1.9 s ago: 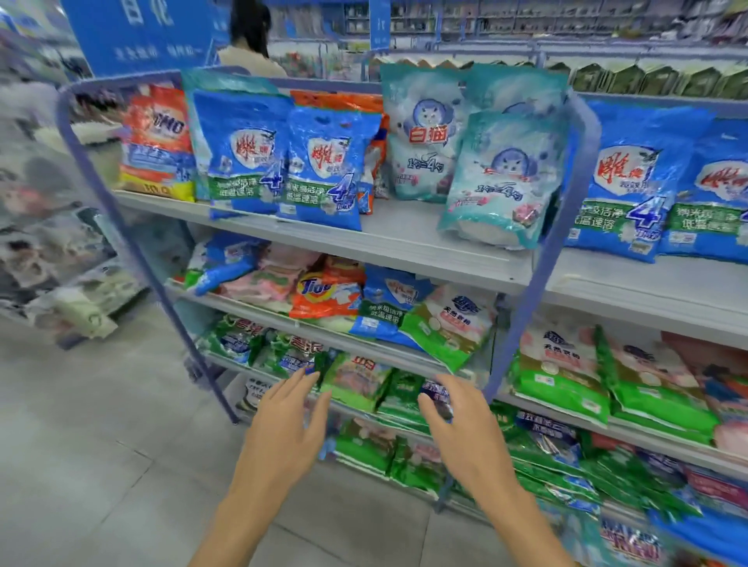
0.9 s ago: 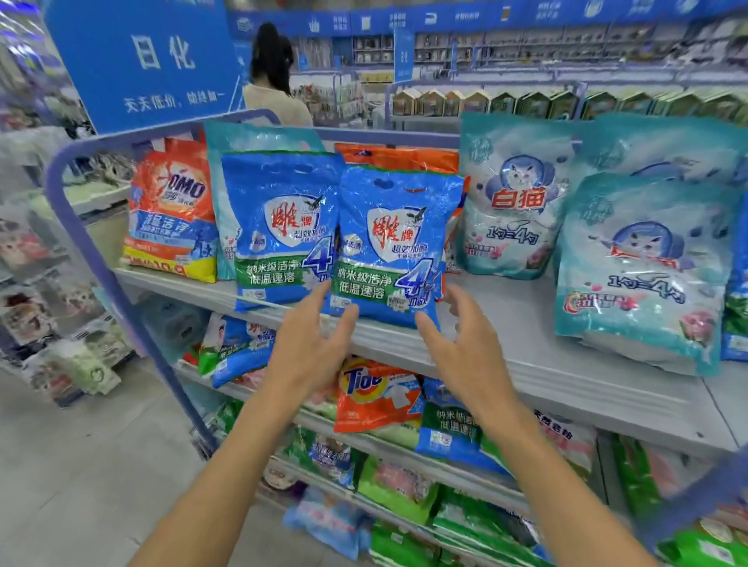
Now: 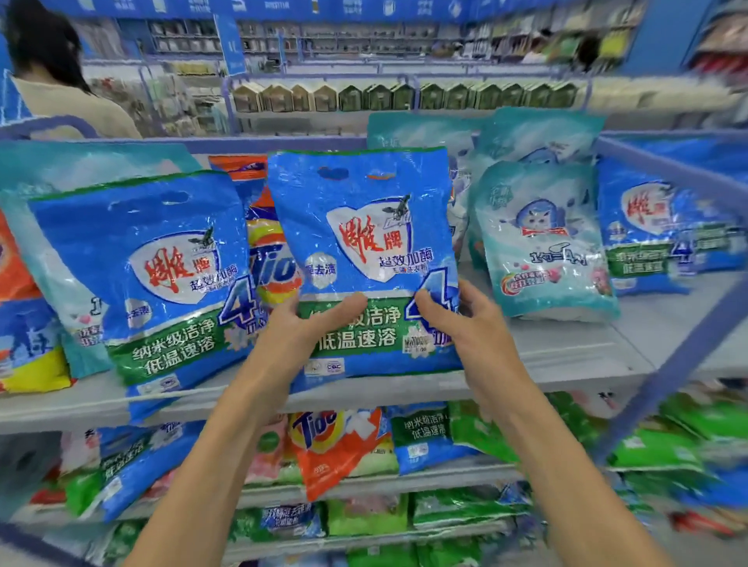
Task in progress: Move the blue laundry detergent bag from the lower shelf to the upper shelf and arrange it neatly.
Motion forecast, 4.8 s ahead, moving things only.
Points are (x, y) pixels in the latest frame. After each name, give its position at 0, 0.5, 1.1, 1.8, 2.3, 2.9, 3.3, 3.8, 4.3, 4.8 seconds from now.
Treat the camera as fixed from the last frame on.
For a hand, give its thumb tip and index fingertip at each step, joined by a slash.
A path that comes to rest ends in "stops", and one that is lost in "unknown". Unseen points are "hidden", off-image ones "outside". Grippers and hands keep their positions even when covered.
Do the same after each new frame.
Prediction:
blue laundry detergent bag: (365, 263) (683, 349) outside outside outside (735, 221) (727, 219) (742, 218) (743, 212) (743, 212)
left hand: (367, 305)/(339, 294) (653, 344)/(640, 359) outside outside (736, 202)/(741, 216) (739, 201)/(704, 214) (743, 280)/(701, 237) (727, 280)/(695, 247) outside outside
right hand: (415, 299)/(416, 287) (741, 422)/(715, 403) outside outside outside outside (743, 276)/outside outside outside outside

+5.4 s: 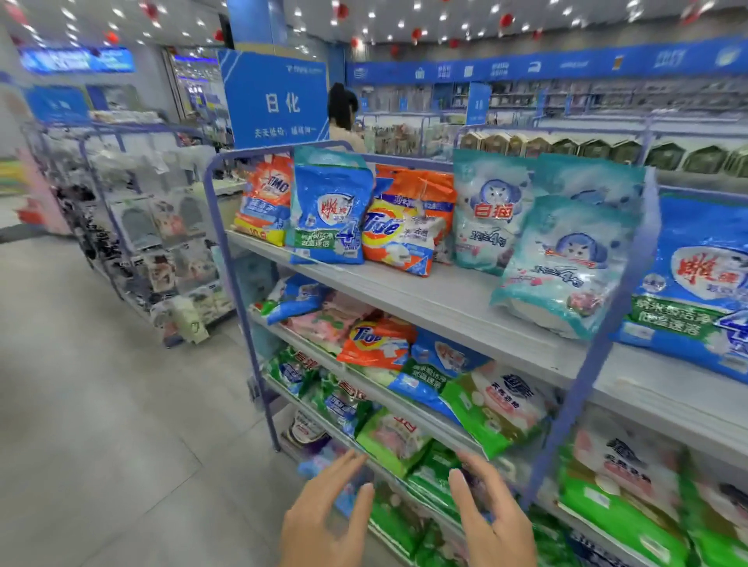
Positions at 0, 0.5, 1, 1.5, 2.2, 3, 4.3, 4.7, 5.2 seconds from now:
blue laundry detergent bag: (330, 214) (330, 214) (330, 214) (334, 214) (356, 209) (506, 358) outside outside outside
left hand: (379, 495)/(375, 461) (259, 379)/(260, 363) (268, 273)/(272, 258) (314, 227)/(301, 215) (313, 186)/(319, 190) (416, 367)/(447, 362) outside outside outside
right hand: (446, 470)/(447, 450) (319, 347)/(329, 337) (313, 249)/(319, 237) (326, 237)/(355, 229) (323, 226)/(349, 232) (423, 400)/(468, 409) outside outside outside

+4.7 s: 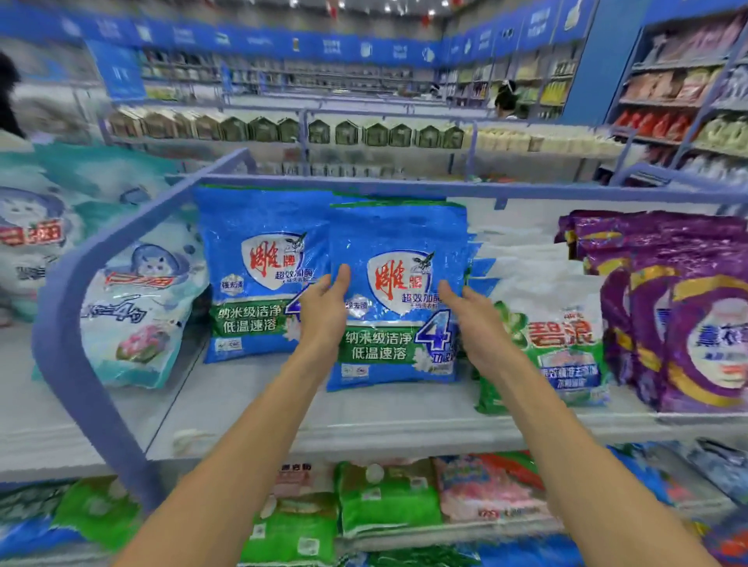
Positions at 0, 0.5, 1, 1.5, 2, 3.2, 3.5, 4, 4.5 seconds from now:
left hand: (346, 262)/(342, 268) (387, 366)/(363, 331) (378, 366)/(353, 333) (330, 493)/(300, 436) outside outside outside outside outside
right hand: (436, 285)/(432, 288) (416, 366)/(437, 317) (420, 363)/(446, 318) (382, 447)/(382, 404) outside outside outside outside outside

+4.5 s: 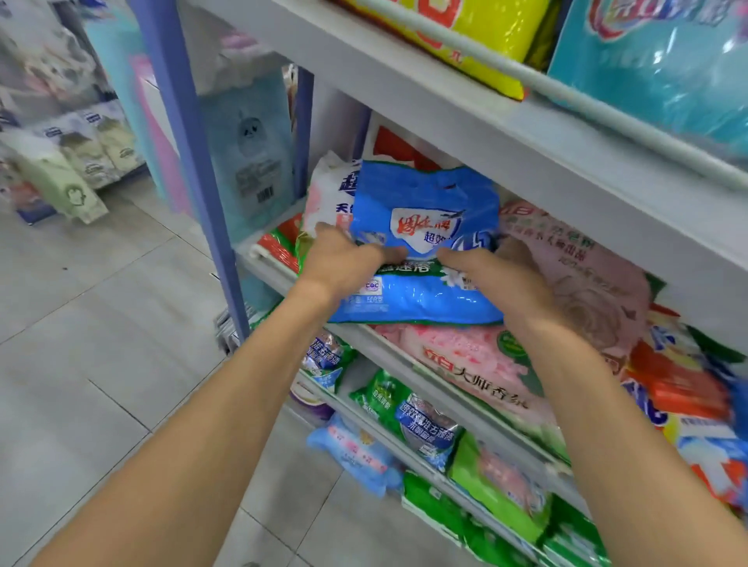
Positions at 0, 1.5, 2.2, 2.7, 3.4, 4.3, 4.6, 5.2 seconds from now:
blue laundry detergent bag: (421, 246) hidden hidden hidden hidden outside outside hidden

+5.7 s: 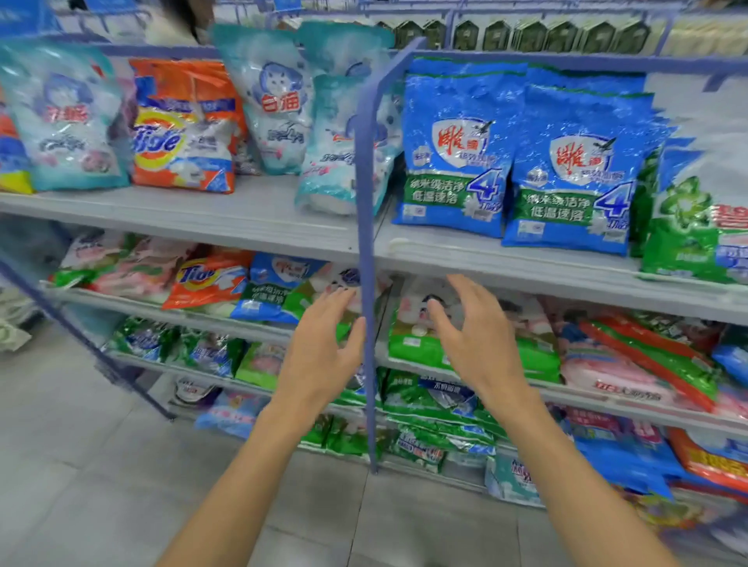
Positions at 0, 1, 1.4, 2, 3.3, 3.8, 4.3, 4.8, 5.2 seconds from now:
blue laundry detergent bag: (275, 289) (275, 289) (275, 289) (259, 281) (251, 326) (386, 311) (508, 248) (605, 152) (589, 182)
left hand: (363, 321)/(352, 287) (195, 367)/(193, 346) (227, 304)/(221, 293) (266, 292)/(258, 300) (230, 319)/(251, 321) (352, 289)/(372, 296) (473, 216)/(485, 228) (572, 118)/(574, 126) (548, 141)/(546, 153)
right hand: (434, 302)/(451, 275) (267, 362)/(285, 343) (253, 310)/(270, 295) (261, 307)/(275, 289) (259, 367)/(287, 342) (412, 339)/(437, 321) (562, 250)/(557, 244) (663, 137)/(659, 134) (669, 112)/(648, 138)

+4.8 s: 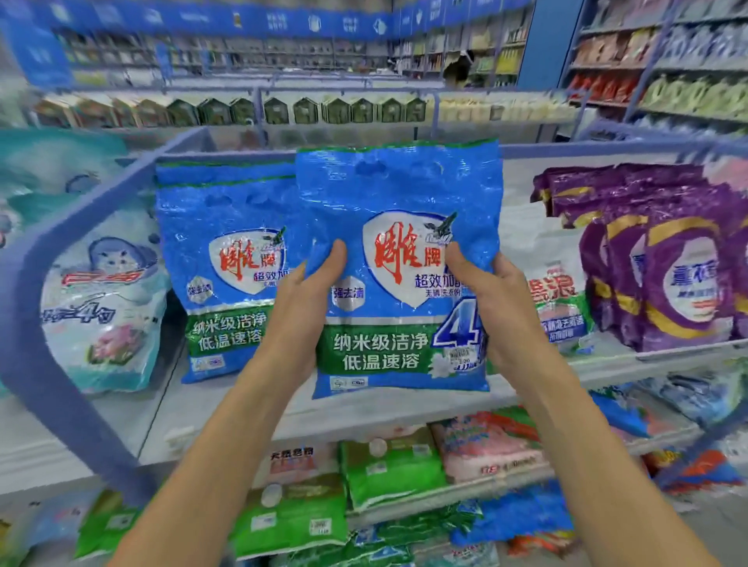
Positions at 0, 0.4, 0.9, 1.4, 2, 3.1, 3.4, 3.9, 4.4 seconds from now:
blue laundry detergent bag: (400, 269) (401, 284) (407, 282) (395, 279) (401, 280) (399, 284) (399, 284) hidden hidden
left hand: (350, 242)/(359, 245) (344, 252)/(348, 263) (403, 371)/(374, 316) (392, 359)/(354, 303) (394, 336)/(352, 319) outside outside (733, 537)/(676, 489) (639, 422)/(603, 410)
right hand: (448, 249)/(444, 244) (448, 209)/(441, 225) (428, 350)/(465, 284) (414, 358)/(435, 278) (415, 353)/(455, 283) outside outside outside (684, 430)/(675, 419)

